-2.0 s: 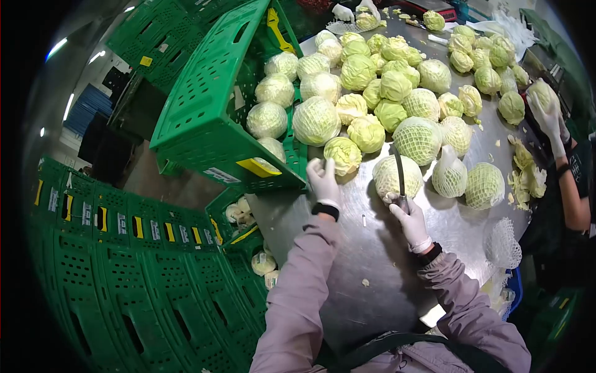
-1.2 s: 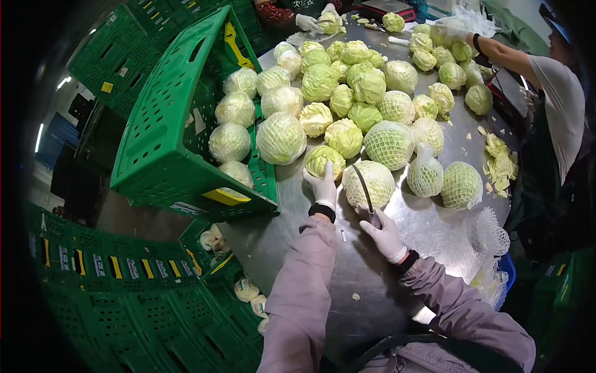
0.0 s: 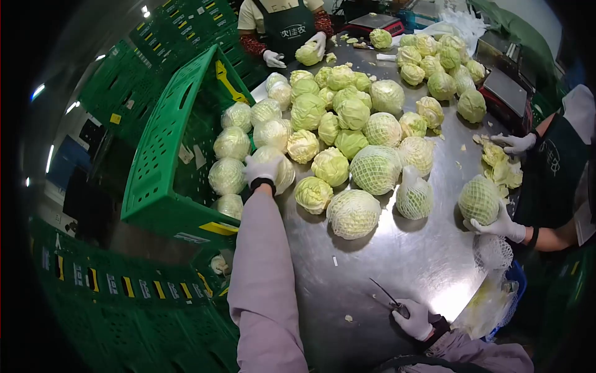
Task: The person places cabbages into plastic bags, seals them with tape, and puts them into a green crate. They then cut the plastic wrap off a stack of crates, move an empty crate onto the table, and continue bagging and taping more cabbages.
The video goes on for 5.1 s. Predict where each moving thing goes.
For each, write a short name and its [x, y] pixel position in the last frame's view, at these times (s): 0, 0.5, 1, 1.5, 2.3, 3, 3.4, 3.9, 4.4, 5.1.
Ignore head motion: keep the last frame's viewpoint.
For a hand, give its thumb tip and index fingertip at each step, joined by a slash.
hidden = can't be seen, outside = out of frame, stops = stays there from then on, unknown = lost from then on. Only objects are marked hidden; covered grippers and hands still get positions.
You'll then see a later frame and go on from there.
curved knife with wooden handle: [391, 299] [391, 301] [391, 299] [409, 295] [406, 308] stops
large netted cabbage: [274, 170] [276, 183] [277, 210] [366, 341] outside outside outside [389, 366] [392, 361] outside
clear plastic bag with white label: [274, 170] [276, 183] [277, 210] [363, 339] outside [393, 372] outside outside outside [475, 318]
left hand: [282, 159]/[251, 158] [288, 183]/[281, 178] [253, 199]/[252, 208] [314, 307]/[313, 328] outside/[377, 364] [378, 372]/[382, 372] outside outside unknown
right hand: [394, 313]/[396, 302] [396, 315]/[398, 304] [397, 315]/[398, 305] [410, 317]/[415, 303] outside [412, 371]/[414, 368] [402, 372]/outside outside/[410, 345] [409, 370]/[425, 339] [488, 326]/[495, 314]

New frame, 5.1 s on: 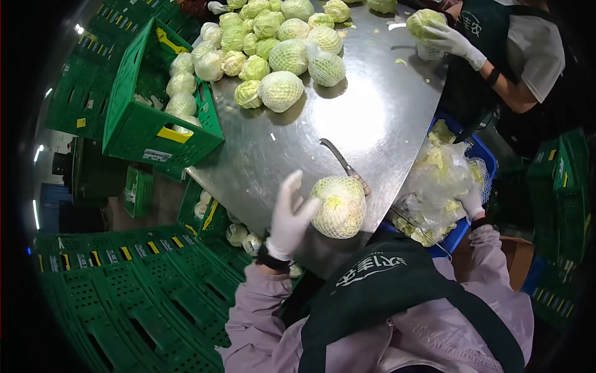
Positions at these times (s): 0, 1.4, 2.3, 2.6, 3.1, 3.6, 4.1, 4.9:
pale cabbage in foam net: [280, 90] [280, 88] [293, 76] stops
large netted cabbage: [337, 206] [336, 67] [332, 45] stops
large netted cabbage: [186, 124] [186, 124] [181, 120] [190, 120] [211, 107] [231, 110] [252, 136] [316, 187]
clear plastic bag: [186, 124] [186, 124] [181, 120] [190, 120] [211, 107] [231, 110] [252, 136] [316, 187]
left hand: [318, 202]/[298, 173] [280, 92]/[265, 97] [193, 92]/[174, 106] [212, 90]/[205, 93] [209, 92]/[197, 99] [236, 99]/[206, 105] [258, 148]/[227, 139] [304, 185]/[297, 175]
right hand: [456, 192]/[460, 179] [359, 63]/[355, 71] [374, 72]/[369, 75] [367, 79]/[367, 77] [331, 107]/[331, 99] [294, 126]/[289, 125] [264, 122]/[266, 123] [330, 191]/[331, 164]

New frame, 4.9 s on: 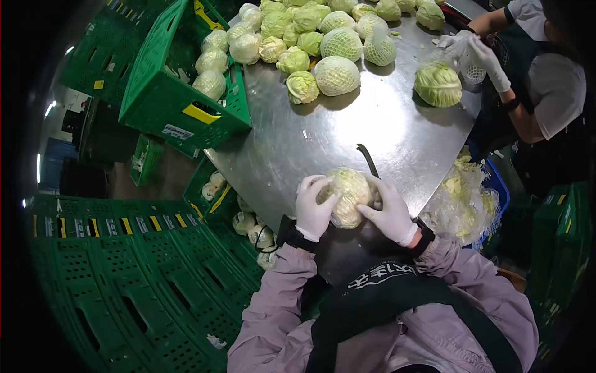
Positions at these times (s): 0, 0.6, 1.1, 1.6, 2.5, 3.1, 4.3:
large netted cabbage: [347, 197] [346, 195] [348, 205] [334, 215] [354, 214] [360, 231] [351, 249]
clear plastic bag: [347, 197] [350, 193] [353, 194] [328, 209] [355, 214] [377, 229] [349, 237]
left hand: [338, 194]/[333, 183] [360, 213]/[351, 188] [359, 219]/[356, 216] [288, 209]/[291, 211] [362, 244]/[376, 218] [356, 255]/[357, 224] [339, 234]/[340, 234]
right hand: [364, 204]/[369, 178] [359, 167]/[358, 170] [372, 147]/[367, 150] [366, 193]/[362, 192] [341, 265]/[345, 264] [397, 248]/[409, 240] [362, 230]/[363, 222]

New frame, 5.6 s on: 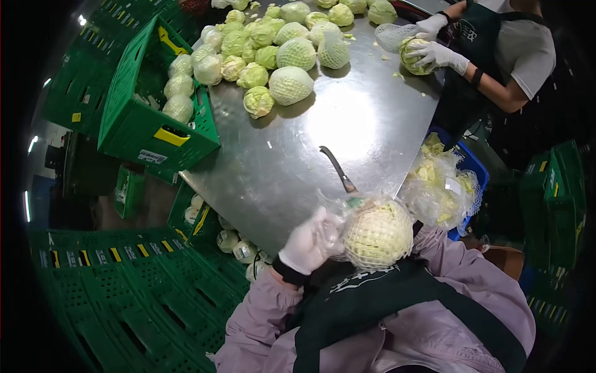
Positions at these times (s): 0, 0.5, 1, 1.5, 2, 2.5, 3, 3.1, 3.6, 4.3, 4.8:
large netted cabbage: [377, 233] [408, 240] [368, 153] [335, 73] stops
plastic-wrapped netted cabbage: [178, 109] [178, 109] [178, 109] [178, 109] [178, 109] [171, 108] [227, 103] [234, 106] [239, 137] [311, 212] [306, 211]
clear plastic bag: [348, 222] [367, 245] [375, 195] [437, 194] hidden hidden hidden hidden hidden hidden hidden
left hand: [312, 206]/[328, 213] [353, 253]/[355, 251] [370, 186]/[363, 171] [329, 200]/[322, 180] [234, 115]/[214, 110] [179, 90]/[160, 97] [213, 83]/[215, 90] [220, 88]/[218, 98] [249, 150]/[224, 153] [317, 230]/[292, 206] [313, 225]/[299, 211]
right hand: [380, 198]/[359, 211] [422, 205]/[386, 216] [395, 158]/[380, 162] [450, 199]/[453, 192] [348, 142]/[345, 130] [330, 102]/[330, 89] [332, 103]/[329, 101] [322, 111]/[318, 112] [244, 120]/[246, 120] [330, 209]/[329, 191] [316, 206]/[318, 205]

